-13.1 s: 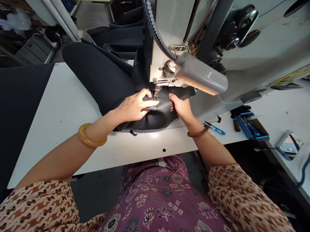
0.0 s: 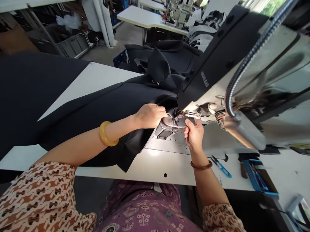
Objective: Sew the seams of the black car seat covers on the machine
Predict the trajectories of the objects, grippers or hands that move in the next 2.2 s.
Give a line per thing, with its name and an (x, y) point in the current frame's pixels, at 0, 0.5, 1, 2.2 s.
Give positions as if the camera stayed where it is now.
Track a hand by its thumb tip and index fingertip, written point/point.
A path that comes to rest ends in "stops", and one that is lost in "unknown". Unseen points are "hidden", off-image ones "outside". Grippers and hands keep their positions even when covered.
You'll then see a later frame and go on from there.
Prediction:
black car seat cover: (111, 113) (104, 118) (119, 119) (124, 115)
small dark thread snips: (214, 161) (214, 161) hidden (190, 80)
left hand: (161, 114)/(165, 116) (162, 71)/(161, 72) (158, 75)/(159, 76) (162, 81)/(163, 83)

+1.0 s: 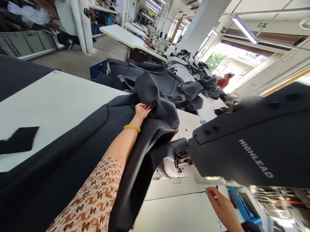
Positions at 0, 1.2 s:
black car seat cover: (94, 155) (103, 146)
left hand: (149, 99)/(150, 100) (153, 105)/(153, 106)
right hand: (208, 192)/(206, 192) (180, 114)/(185, 116)

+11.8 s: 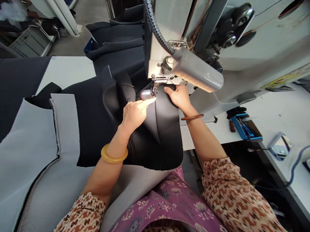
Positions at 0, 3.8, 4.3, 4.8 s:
black car seat cover: (119, 55) (119, 55) (119, 55) (106, 28)
black car seat cover with grey backing: (126, 129) (117, 125) (114, 122) (124, 130)
left hand: (145, 105)/(154, 99) (151, 89)/(152, 75) (144, 84)/(139, 74) outside
right hand: (163, 87)/(164, 86) (165, 94)/(170, 97) (185, 124)/(187, 126) (184, 124)/(183, 122)

